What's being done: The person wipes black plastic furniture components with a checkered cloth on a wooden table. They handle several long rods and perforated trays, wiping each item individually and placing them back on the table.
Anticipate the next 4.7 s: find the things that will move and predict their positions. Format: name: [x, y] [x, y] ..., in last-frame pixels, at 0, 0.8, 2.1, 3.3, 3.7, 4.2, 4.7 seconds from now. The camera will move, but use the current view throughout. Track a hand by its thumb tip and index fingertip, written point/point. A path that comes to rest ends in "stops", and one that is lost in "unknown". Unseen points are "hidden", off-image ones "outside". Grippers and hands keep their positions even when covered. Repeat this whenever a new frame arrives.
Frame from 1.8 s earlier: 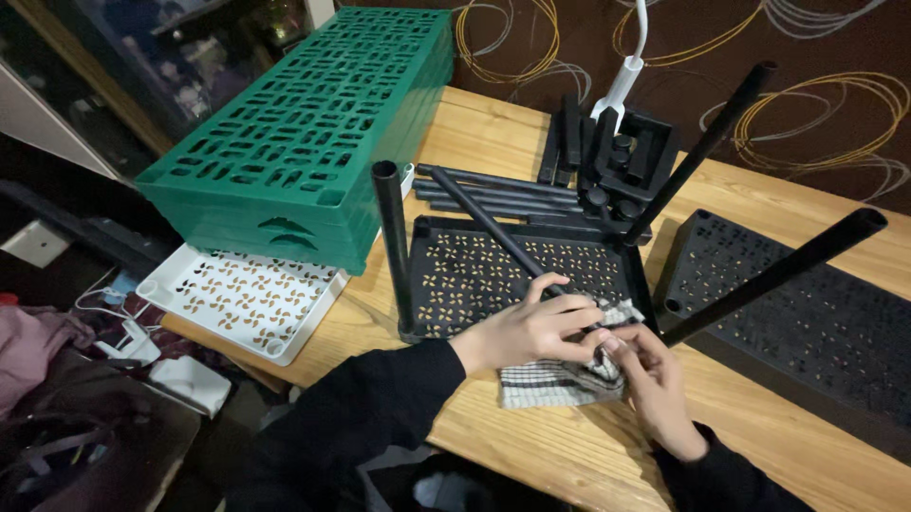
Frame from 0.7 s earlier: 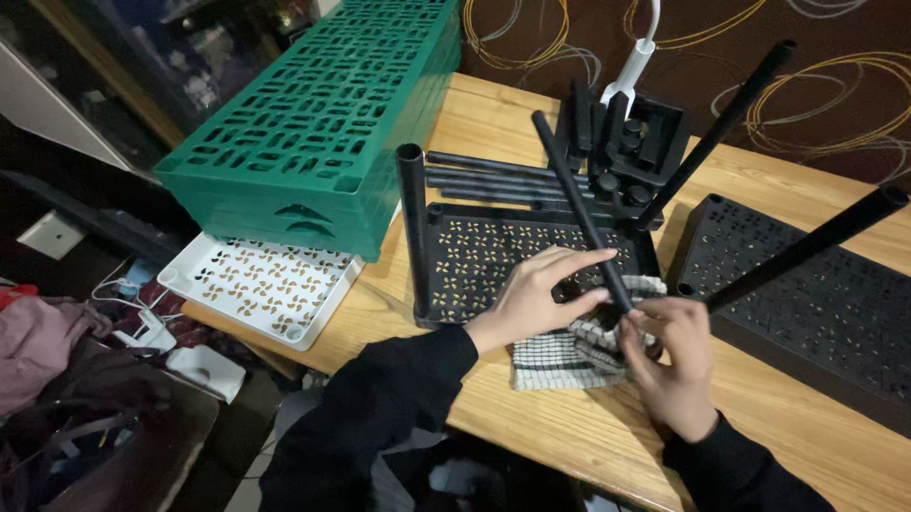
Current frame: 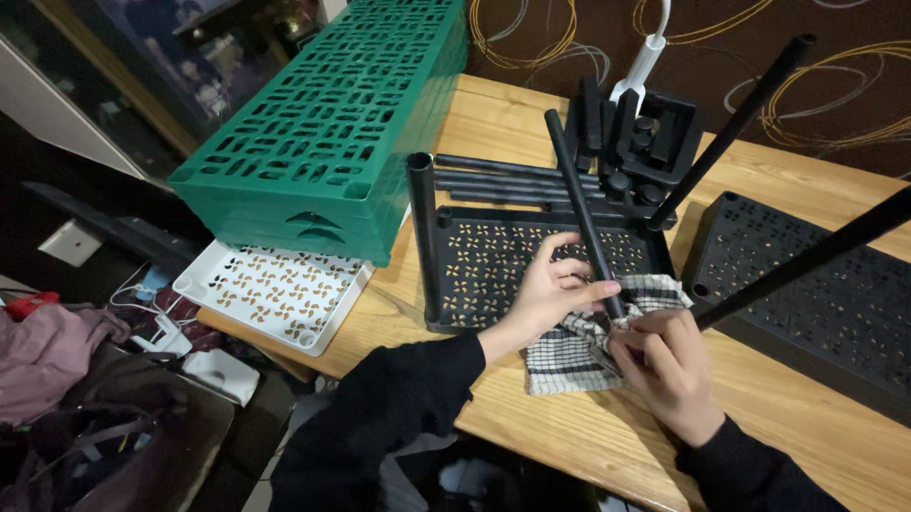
long black plastic rod: [584, 216] [553, 213] [562, 192] [553, 192] [587, 180] [507, 151] [599, 270]
checkered cloth: [595, 341] [595, 337] [594, 344] [588, 342] [583, 341] [586, 340] [616, 337]
left hand: [608, 285]/[588, 245] [599, 273]/[591, 246] [600, 281]/[587, 237] [588, 281]/[575, 247] [590, 282]/[597, 232] [554, 244]/[545, 192] [530, 249]/[543, 227]
right hand: [615, 338]/[625, 336] [613, 327]/[639, 310] [625, 326]/[635, 319] [613, 326]/[621, 317] [606, 325]/[610, 315] [611, 334]/[619, 324] [661, 331]/[678, 323]

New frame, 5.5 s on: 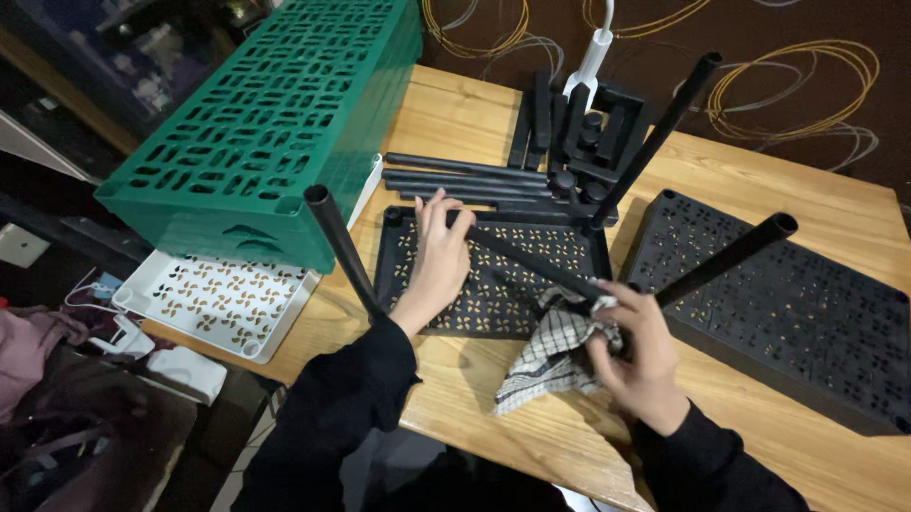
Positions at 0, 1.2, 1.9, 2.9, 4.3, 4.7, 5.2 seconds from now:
long black plastic rod: [530, 259] [494, 256] [497, 248] [489, 236] [480, 238] [477, 239] [485, 241]
checkered cloth: [561, 348] [543, 349] [559, 353] [543, 343] [535, 345] stops
left hand: [459, 241]/[474, 219] [534, 295]/[546, 294] [535, 297]/[554, 295] [517, 279]/[526, 258] [552, 309]/[518, 252] [550, 312]/[516, 253] [551, 314]/[523, 261]
right hand: [594, 329]/[605, 309] [568, 347]/[570, 312] [591, 335]/[576, 322] [564, 371]/[571, 323] [564, 316]/[575, 313] [559, 328]/[569, 310] [570, 322]/[583, 308]

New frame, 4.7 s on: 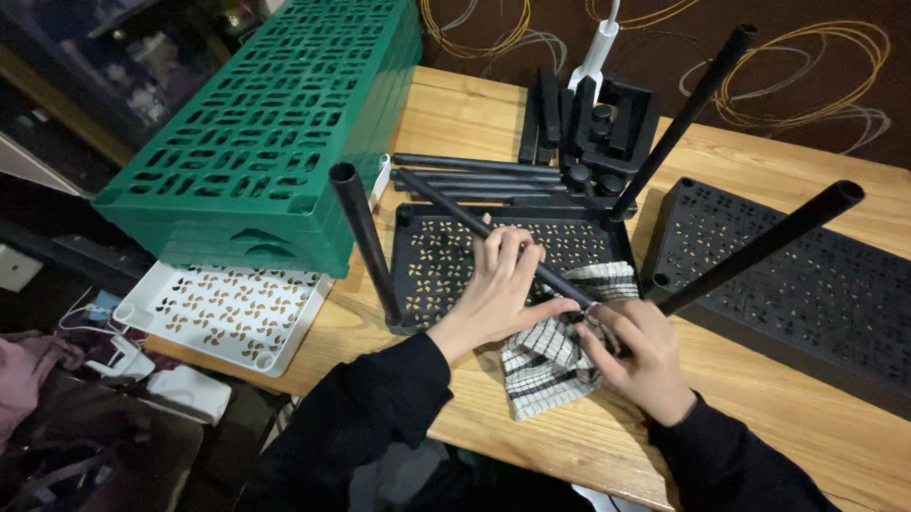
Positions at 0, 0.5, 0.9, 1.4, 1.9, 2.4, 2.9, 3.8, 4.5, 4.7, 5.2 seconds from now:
checkered cloth: [559, 346] [560, 344] [561, 346] [553, 347] [560, 332] [566, 339] [561, 353] [579, 391] [579, 375] [583, 386] [589, 399]
left hand: [574, 311]/[535, 252] [575, 313]/[543, 260] [572, 309]/[541, 257] [567, 303]/[533, 253] [570, 307]/[531, 258] [570, 311]/[534, 257] [571, 308]/[538, 257] [571, 310]/[542, 262] [574, 294]/[536, 247] [569, 292]/[532, 248] [559, 307]/[531, 256]
right hand: [584, 327]/[594, 308] [596, 320]/[609, 306] [593, 322]/[618, 306] [583, 332]/[594, 303] [607, 322]/[599, 297] [600, 323]/[599, 304] [596, 319]/[607, 312] [603, 329]/[604, 312] [586, 310]/[605, 292] [593, 312]/[599, 297] [591, 308]/[595, 305]

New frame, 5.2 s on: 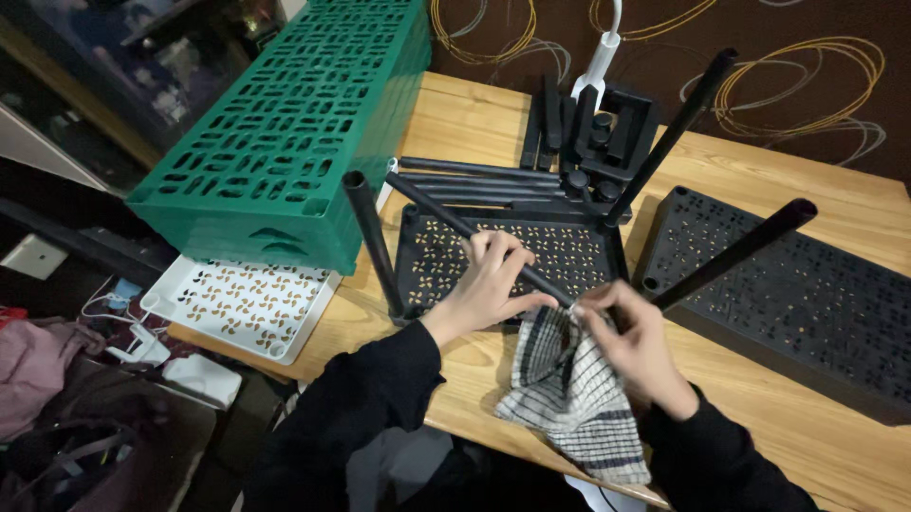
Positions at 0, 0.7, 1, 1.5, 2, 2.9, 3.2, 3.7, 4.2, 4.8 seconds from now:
long black plastic rod: [480, 240] [472, 238] [471, 238] [478, 241] [486, 240] [468, 217] [475, 232] [448, 211] [439, 195] [419, 117]
checkered cloth: [575, 394] [563, 391] [566, 389] [572, 382] [569, 392] [519, 416] stops
left hand: [552, 308]/[527, 259] [548, 303]/[522, 255] [549, 299]/[519, 253] [551, 307]/[524, 259] [554, 307]/[528, 256] [475, 228]/[473, 214] [475, 244]/[476, 212] [368, 305]/[361, 291] [376, 303]/[383, 289] [403, 211]/[396, 172]
right hand: [583, 310]/[587, 307] [577, 306]/[582, 297] [561, 322]/[584, 296] [581, 317]/[579, 300] [587, 316]/[591, 304] [470, 256]/[471, 214] [469, 246]/[461, 216] [443, 222]/[443, 193] [426, 231]/[428, 213] [410, 180]/[411, 159]

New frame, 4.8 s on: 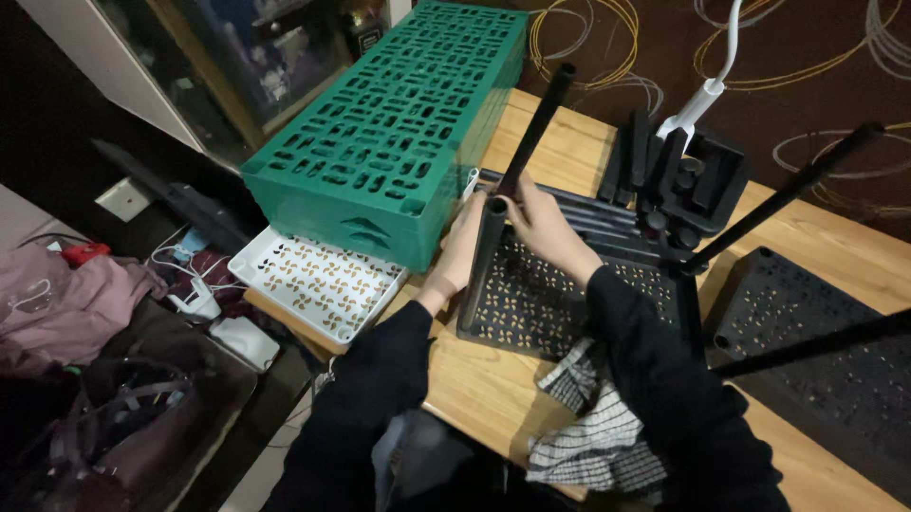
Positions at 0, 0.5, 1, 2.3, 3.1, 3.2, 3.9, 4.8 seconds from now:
long black plastic rod: [530, 139] [507, 146] [500, 142] [496, 143] [501, 134] stops
checkered cloth: [591, 424] [591, 424] [591, 424] [591, 424] [604, 429] [601, 425] [556, 444] [612, 380]
left hand: [487, 225]/[489, 186] [485, 215]/[487, 187] [483, 216]/[484, 186] [484, 221]/[482, 213] [691, 385]/[698, 352] [709, 406]/[710, 362] [655, 420]/[674, 399] [633, 318]/[645, 305]
right hand: [504, 198]/[509, 178] [489, 201]/[490, 182] [487, 200]/[488, 184] [486, 208]/[494, 196] [780, 347]/[792, 347] [801, 363]/[829, 372] [724, 418]/[723, 392] [752, 375]/[741, 371]

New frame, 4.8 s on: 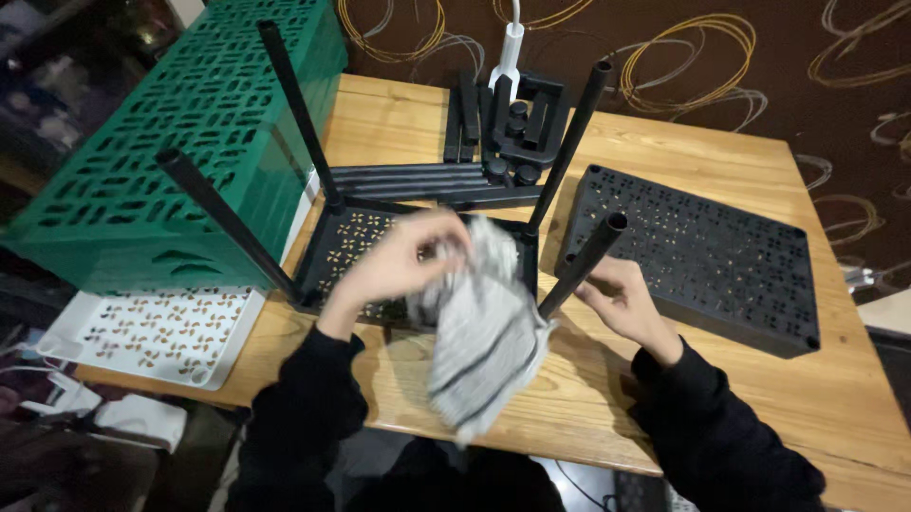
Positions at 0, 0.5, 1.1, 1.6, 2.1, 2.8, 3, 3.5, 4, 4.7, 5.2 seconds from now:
checkered cloth: [481, 324] [559, 237] [553, 166] [572, 126] [541, 197] [539, 221] [535, 236] [577, 232] [611, 152] [585, 123] [585, 122]
left hand: [458, 261]/[464, 246] [546, 220]/[553, 203] [496, 218]/[502, 205] [488, 237]/[491, 226] [488, 233]/[494, 220] [492, 230]/[502, 218] [492, 230]/[497, 219] [493, 236]/[497, 223] [532, 179]/[534, 156] [559, 85]/[576, 44] [551, 93]/[583, 60]
right hand: [575, 281]/[569, 280] [553, 237]/[584, 176] [534, 184]/[573, 153] [555, 134]/[605, 95] [539, 184]/[568, 157] [532, 214]/[555, 184] [523, 233]/[551, 195] [558, 221]/[584, 186] [602, 145]/[644, 97] [617, 65]/[607, 67] [589, 93]/[612, 69]

